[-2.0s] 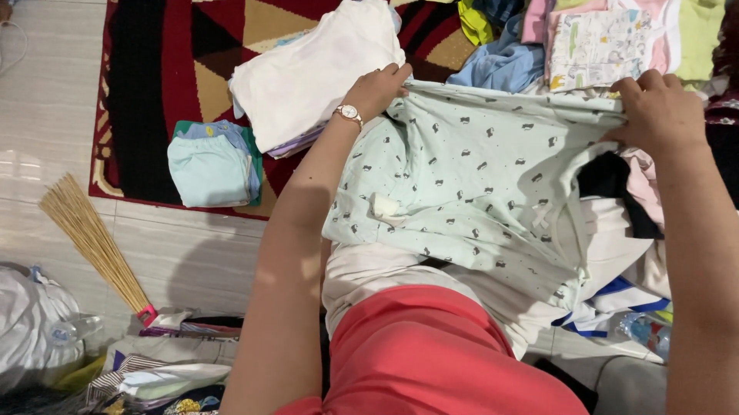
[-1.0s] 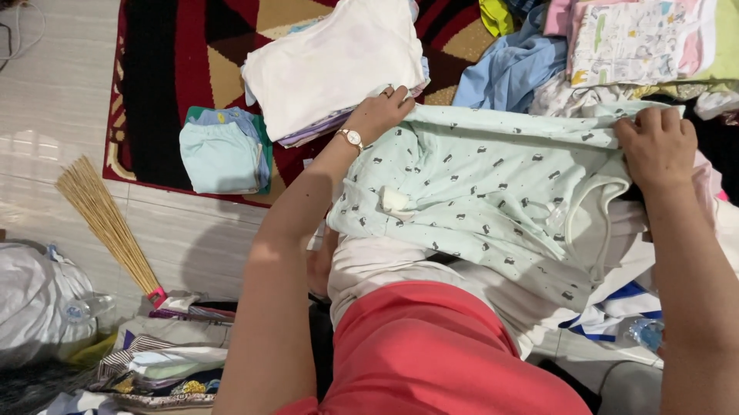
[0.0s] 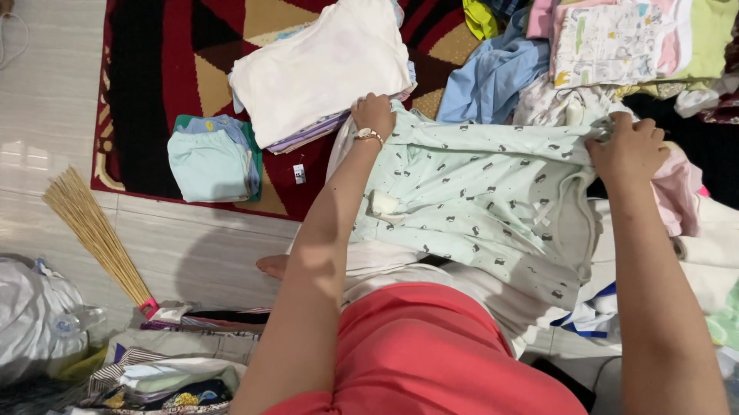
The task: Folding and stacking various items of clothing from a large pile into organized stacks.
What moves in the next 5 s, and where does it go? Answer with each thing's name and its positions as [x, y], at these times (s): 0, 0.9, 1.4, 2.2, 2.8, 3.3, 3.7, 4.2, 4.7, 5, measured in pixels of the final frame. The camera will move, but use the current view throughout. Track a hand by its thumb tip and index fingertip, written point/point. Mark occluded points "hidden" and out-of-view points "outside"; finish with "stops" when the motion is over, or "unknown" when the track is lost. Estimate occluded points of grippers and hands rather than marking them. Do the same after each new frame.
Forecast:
mint green car-print shirt: [479, 196] [467, 183] [465, 174] [471, 188] [476, 186] [478, 183] [482, 189] [446, 166] [439, 170] [466, 178]
left hand: [394, 114]/[385, 110] [357, 61]/[356, 71] [376, 40]/[361, 45] [388, 92]/[381, 69] [386, 89]/[382, 64] [388, 99]/[379, 76] [468, 113]/[474, 85] [601, 101]/[583, 87] outside [662, 233]/[707, 199]
right hand: [591, 144]/[618, 120] [618, 145]/[638, 146] [614, 141]/[635, 142] [608, 143]/[633, 137] [608, 142]/[634, 135] [646, 139]/[677, 130] [638, 160]/[673, 139] [564, 170]/[564, 157] [543, 177]/[555, 163] [527, 198]/[541, 180]

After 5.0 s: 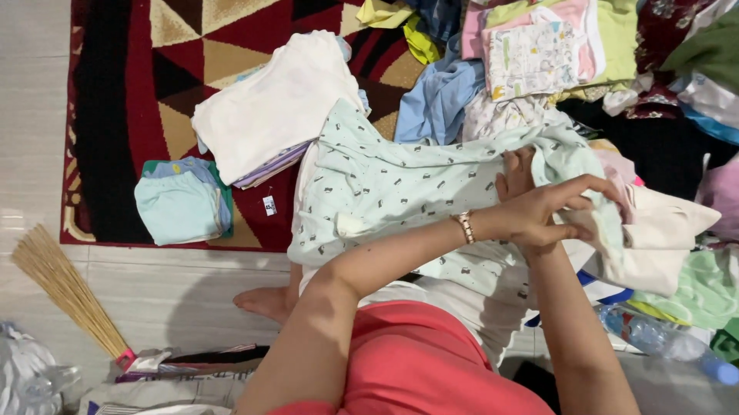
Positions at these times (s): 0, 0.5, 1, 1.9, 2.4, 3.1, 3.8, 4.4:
mint green car-print shirt: [421, 196] [418, 188] [414, 200] [362, 192] [328, 196] [335, 191] [332, 173] [332, 145]
left hand: [590, 230]/[617, 196] [423, 232]/[435, 224] [513, 320]/[536, 286] [375, 258]/[375, 238] [286, 255]/[272, 243] [330, 250]/[310, 269] [308, 243]/[309, 245] [266, 224]/[250, 210]
right hand: [484, 210]/[495, 191] [477, 253]/[488, 227] [542, 137]/[570, 127] [442, 102]/[449, 94] [326, 114]/[332, 106] [351, 127]/[364, 126] [347, 126]/[346, 116] [384, 101]/[369, 72]

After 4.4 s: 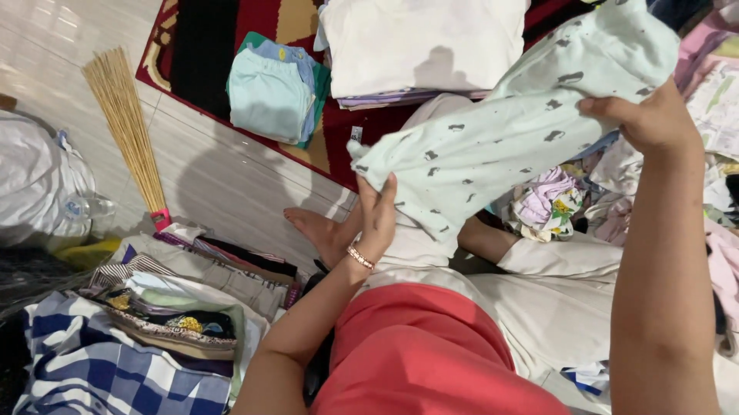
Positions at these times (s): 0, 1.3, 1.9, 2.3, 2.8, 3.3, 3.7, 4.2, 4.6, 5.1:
mint green car-print shirt: [508, 129] [426, 33] [422, 38] [420, 40] [422, 47] [422, 42] [427, 42] stops
left hand: [391, 178]/[376, 153] [350, 46]/[338, 50] [342, 65]/[338, 68] [341, 71]/[337, 76] [351, 68]/[340, 69] [346, 54]/[336, 33] [351, 61]/[333, 50] [409, 74]/[401, 48] [503, 107]/[502, 74] [496, 111]/[498, 77]
right hand: [596, 108]/[599, 67] [492, 61]/[507, 61] [501, 78]/[513, 81] [508, 70]/[520, 67] [498, 72]/[507, 61] [497, 52]/[513, 31] [487, 81]/[513, 65] [507, 218]/[525, 200] [499, 245]/[514, 228] [495, 242]/[503, 233]

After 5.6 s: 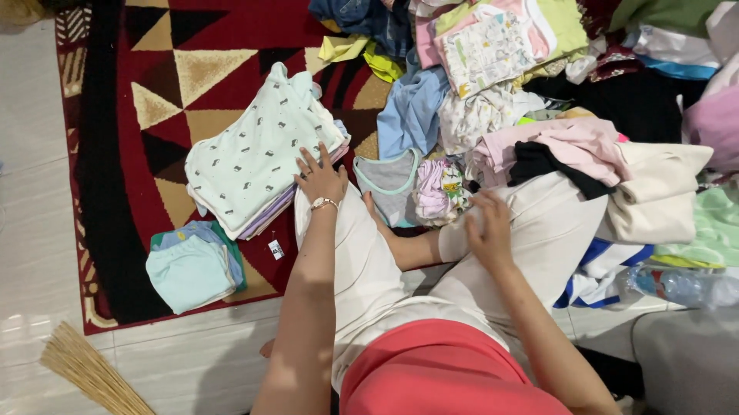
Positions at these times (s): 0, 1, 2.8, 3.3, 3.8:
lime green T-shirt: [562, 25] [562, 25] [490, 72] [481, 175] [477, 182]
pink garment with white trim: [533, 29] [533, 29] [400, 142] [373, 161] [373, 161]
left hand: [342, 167]/[320, 145] [447, 252]/[430, 220] [446, 278]/[432, 277] [458, 251]/[440, 215] [391, 290]/[403, 270]
right hand: [467, 216]/[469, 200] [586, 170]/[603, 160] [476, 209]/[476, 205] [515, 310]/[512, 304] [432, 324]/[427, 317]

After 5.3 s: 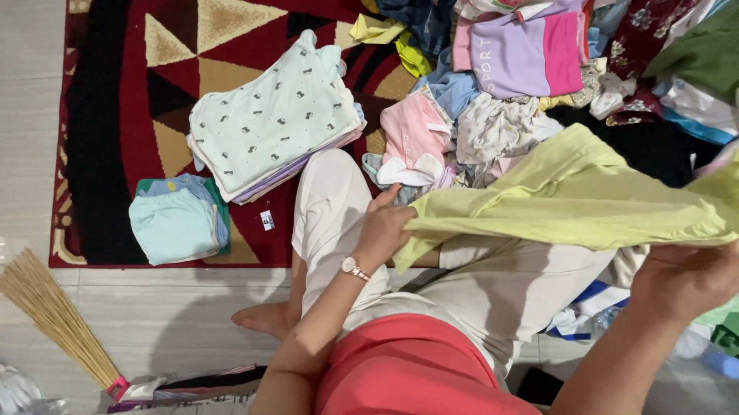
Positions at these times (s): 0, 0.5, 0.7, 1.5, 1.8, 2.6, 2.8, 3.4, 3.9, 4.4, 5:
lime green T-shirt: [572, 202] [501, 210] [474, 313] [469, 217] [461, 193] [473, 195] [476, 192] [477, 194] [503, 167] [457, 209] [447, 210]
left hand: [405, 230]/[415, 219] [310, 171]/[263, 149] [179, 307]/[172, 308] [282, 132]/[283, 102] [364, 186]/[346, 153] [359, 270]/[366, 265] [340, 237]/[345, 237] [290, 215]/[296, 217] [297, 121]/[297, 113] [262, 251]/[263, 257] [280, 280]/[288, 263]

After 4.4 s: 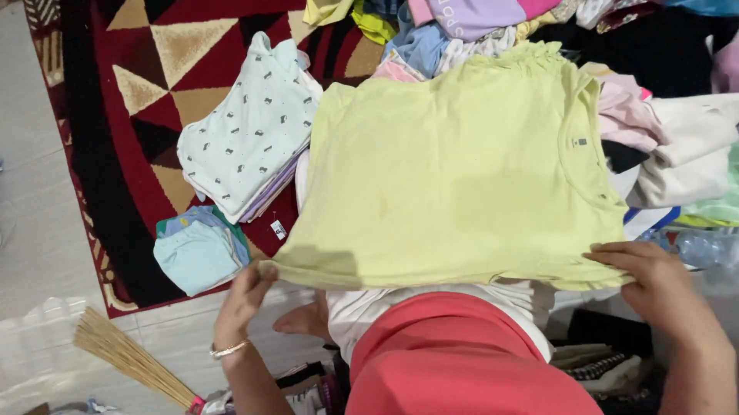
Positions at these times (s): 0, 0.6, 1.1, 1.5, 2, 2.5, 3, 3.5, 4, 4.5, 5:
left hand: [273, 272]/[277, 277] [305, 291]/[307, 273] [292, 286]/[297, 281] [307, 289]/[310, 277] [357, 246]/[353, 231] [485, 287]/[479, 265] [478, 271]/[475, 268] [470, 255]/[466, 257] [477, 262]/[469, 261] [475, 262]/[467, 264] [434, 239]/[431, 228]
right hand: [638, 293]/[595, 256] [608, 283]/[586, 257] [591, 236]/[595, 236] [588, 248]/[594, 239] [589, 247]/[593, 241] [589, 234]/[593, 234] [594, 229]/[598, 232] [594, 234]/[601, 239] [595, 226]/[608, 230] [608, 217]/[626, 226] [608, 212]/[625, 209]

